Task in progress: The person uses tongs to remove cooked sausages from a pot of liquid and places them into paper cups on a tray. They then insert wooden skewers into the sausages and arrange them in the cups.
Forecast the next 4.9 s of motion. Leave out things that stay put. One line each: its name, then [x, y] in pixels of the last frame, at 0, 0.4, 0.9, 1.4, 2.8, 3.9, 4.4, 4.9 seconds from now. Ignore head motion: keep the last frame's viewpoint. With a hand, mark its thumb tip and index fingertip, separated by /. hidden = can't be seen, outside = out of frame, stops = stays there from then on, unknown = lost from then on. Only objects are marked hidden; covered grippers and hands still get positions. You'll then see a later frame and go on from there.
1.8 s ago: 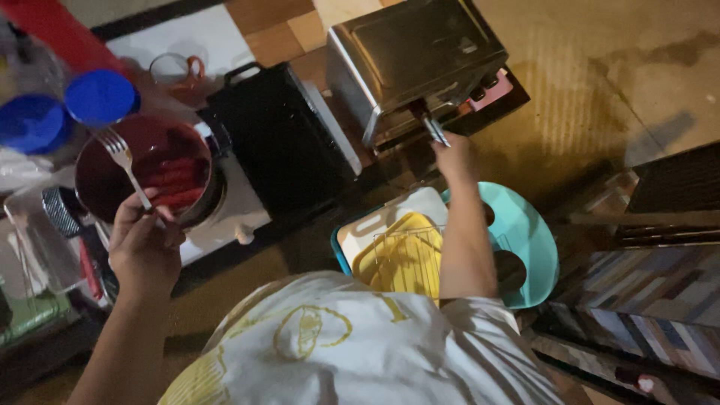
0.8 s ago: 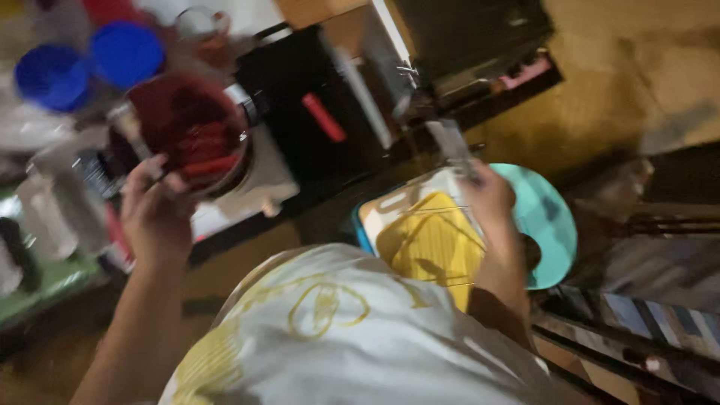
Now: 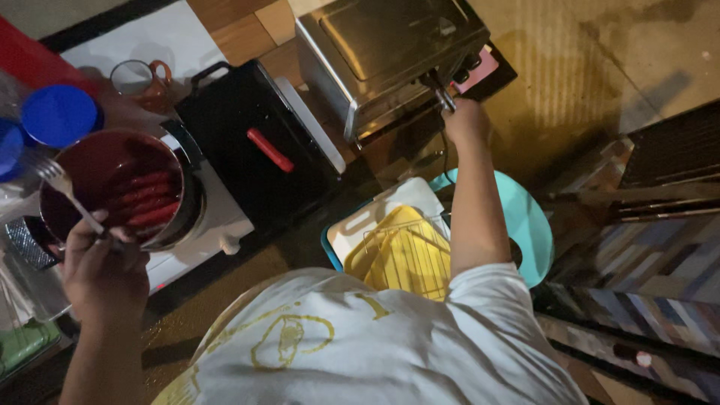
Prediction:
metal tongs with black tips: [440, 92] [453, 117] [375, 176] [316, 182] [424, 126] hidden hidden hidden
metal fork: [71, 196] [83, 191] [92, 214] [76, 231] [99, 225] [223, 228] [223, 232] [223, 236]
red sausage: hidden [429, 84] [337, 128] [287, 137] [258, 161] stops
left hand: [105, 243]/[103, 227] [112, 237]/[109, 220] [123, 260]/[116, 238] [110, 274]/[101, 252] [116, 264]/[118, 249] [205, 257]/[231, 250] unknown
right hand: [442, 114]/[450, 111] [472, 155]/[475, 144] [410, 215]/[413, 197] [349, 215]/[356, 193] [436, 153]/[441, 145] unknown

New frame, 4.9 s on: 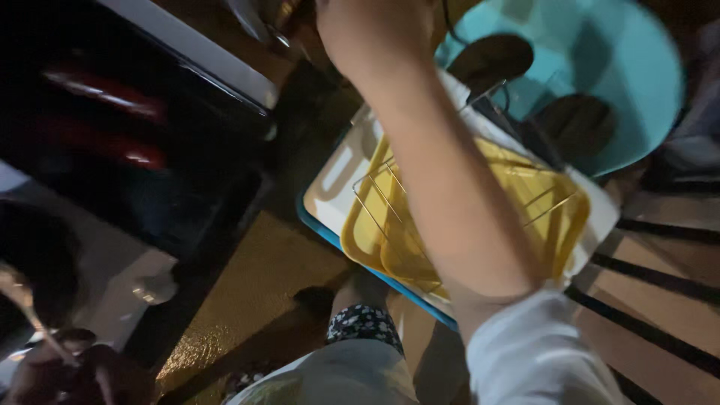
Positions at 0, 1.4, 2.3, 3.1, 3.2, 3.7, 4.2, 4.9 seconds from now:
metal tongs with black tips: hidden [24, 242] [382, 43] [191, 144] [73, 219] outside outside outside
metal fork: [36, 318] outside outside [3, 264] outside outside outside outside
red sausage: hidden [8, 159] [25, 184] stops
left hand: outside/[68, 368] outside outside [142, 340]/[83, 298] [178, 305]/[123, 262] [79, 362]/[53, 328] outside outside
right hand: outside [159, 284]/[151, 220] [387, 4]/[394, 14] [206, 287]/[200, 253] [134, 342]/[106, 299] outside outside outside

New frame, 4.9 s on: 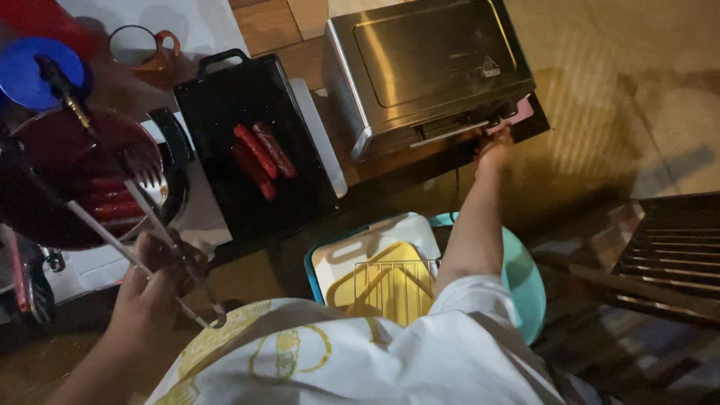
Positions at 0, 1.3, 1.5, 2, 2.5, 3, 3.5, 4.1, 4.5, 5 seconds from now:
metal tongs with black tips: [112, 197] [128, 179] [127, 138] [95, 204] [114, 140] [116, 171] [133, 137] [187, 127] [151, 146] [204, 84]
metal fork: [152, 186] outside outside outside outside outside [9, 249] outside outside outside
left hand: [176, 270]/[183, 260] outside outside outside outside outside [32, 275]/[23, 263] outside/[2, 263] outside outside
right hand: [511, 121]/[500, 125] [165, 184]/[154, 165] [168, 158]/[161, 133] [120, 203]/[113, 184] [142, 148]/[139, 130] [149, 169]/[141, 148] [172, 157]/[170, 126] [232, 183]/[236, 156] [180, 167]/[189, 135] [221, 113]/[230, 98]

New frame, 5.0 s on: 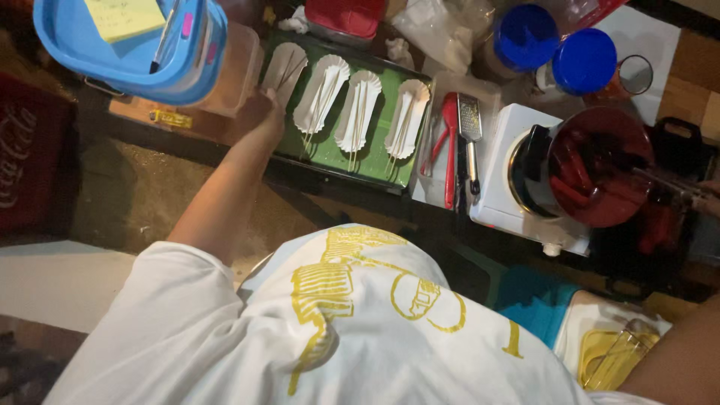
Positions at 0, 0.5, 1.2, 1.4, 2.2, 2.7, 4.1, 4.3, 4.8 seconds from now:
metal tongs with black tips: [664, 180] [632, 200] [625, 223] [621, 234] [442, 154] [407, 155] [416, 151] [414, 152] [406, 155]
red sausage: hidden hidden [584, 164] [603, 168] [414, 75] [369, 85] [378, 79] [376, 79] [353, 91]
wooden skewer: [282, 77] [282, 77] [302, 96] [317, 72] [333, 154] [264, 173] stops
white fluted paper cup: [282, 75] [292, 86] [318, 129] stops
left hand: [269, 98]/[265, 98] [280, 115]/[277, 111] [272, 112]/[270, 110] [285, 106]/[286, 100] [313, 189]/[319, 180] [274, 199]/[276, 189] stops
right hand: [658, 211]/[664, 203] [660, 229]/[662, 218] [657, 276]/[664, 262] [643, 300]/[636, 284] [470, 211]/[446, 201] [440, 202]/[418, 196] [442, 203]/[424, 195] [442, 203]/[424, 195] [436, 207]/[421, 199]

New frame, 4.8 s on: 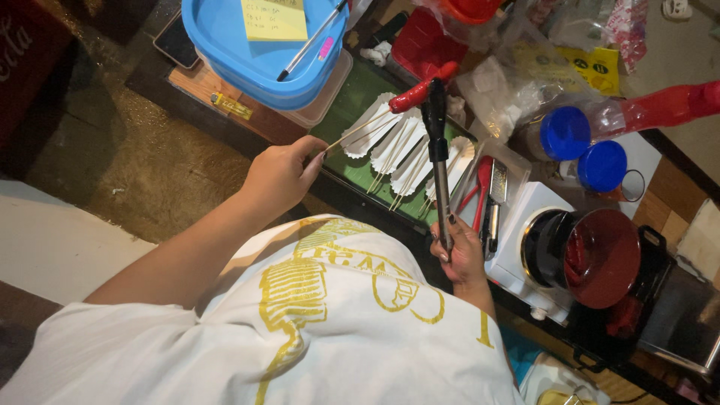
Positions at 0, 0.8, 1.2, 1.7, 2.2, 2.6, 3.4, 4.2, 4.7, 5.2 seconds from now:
metal tongs with black tips: [439, 163] [430, 170] [421, 164] [418, 160] [427, 147] [429, 149] [420, 146] [452, 147] [434, 150] [417, 130]
red sausage: [423, 88] [412, 100] [381, 116] [387, 111] [391, 113] [391, 107] [382, 115] [379, 100] stops
wooden skewer: [356, 130] [359, 139] [348, 148] [352, 141] [349, 142] [345, 137] [343, 140] [342, 135] [346, 122] [345, 124]
left hand: [323, 159]/[323, 150] [337, 160]/[342, 156] [328, 160]/[336, 167] [328, 161]/[337, 163] [321, 157]/[331, 159] [322, 150]/[330, 158] [329, 147]/[335, 155] [333, 144]/[336, 140] [340, 130]/[339, 125] [339, 133]/[341, 127]
right hand: [452, 218]/[437, 208] [448, 224]/[436, 212] [441, 212]/[430, 208] [444, 206]/[435, 209] [446, 196]/[437, 184] [448, 196]/[440, 183] [449, 198]/[439, 185] [458, 196]/[452, 184] [449, 208]/[447, 194] [438, 181]/[432, 170]

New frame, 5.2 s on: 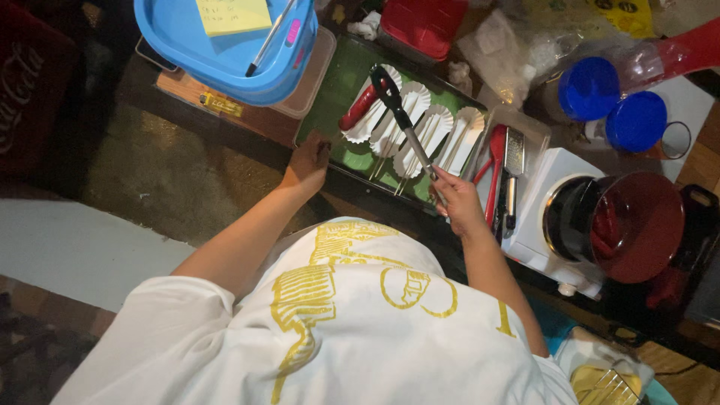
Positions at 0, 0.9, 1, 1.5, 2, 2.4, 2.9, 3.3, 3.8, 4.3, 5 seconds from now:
metal tongs with black tips: [407, 129] [425, 122] [418, 121] [403, 126] [401, 128] [403, 124] [411, 123] [560, 162] [614, 260] [676, 315] [633, 260]
red sausage: [359, 106] [348, 85] [344, 83] [341, 83] [341, 83] [341, 76] [350, 67] stops
wooden skewer: [331, 137] [321, 114] [319, 112] [317, 111] [318, 109] [322, 104] [328, 110] stops
wooden skewer: [368, 126] [368, 126] [368, 126] [368, 126] [368, 126] [368, 126] [368, 126] [404, 125] [449, 123] [472, 123] [491, 145]
left hand: [326, 147]/[327, 141] [318, 121]/[314, 117] [315, 118]/[311, 113] [315, 117]/[312, 109] [313, 124]/[317, 115] [313, 118]/[315, 115] [322, 119]/[326, 112] [342, 124]/[342, 113] [395, 159]/[398, 150] [416, 162]/[421, 152] [433, 182]/[440, 172]
right hand: [437, 179]/[430, 168] [441, 175]/[435, 166] [437, 175]/[431, 166] [424, 178]/[418, 167] [422, 179]/[418, 168] [423, 177]/[417, 166] [428, 179]/[423, 167] [549, 232]/[566, 217] [625, 302]/[648, 289] [670, 342]/[691, 334] [649, 296]/[666, 280]

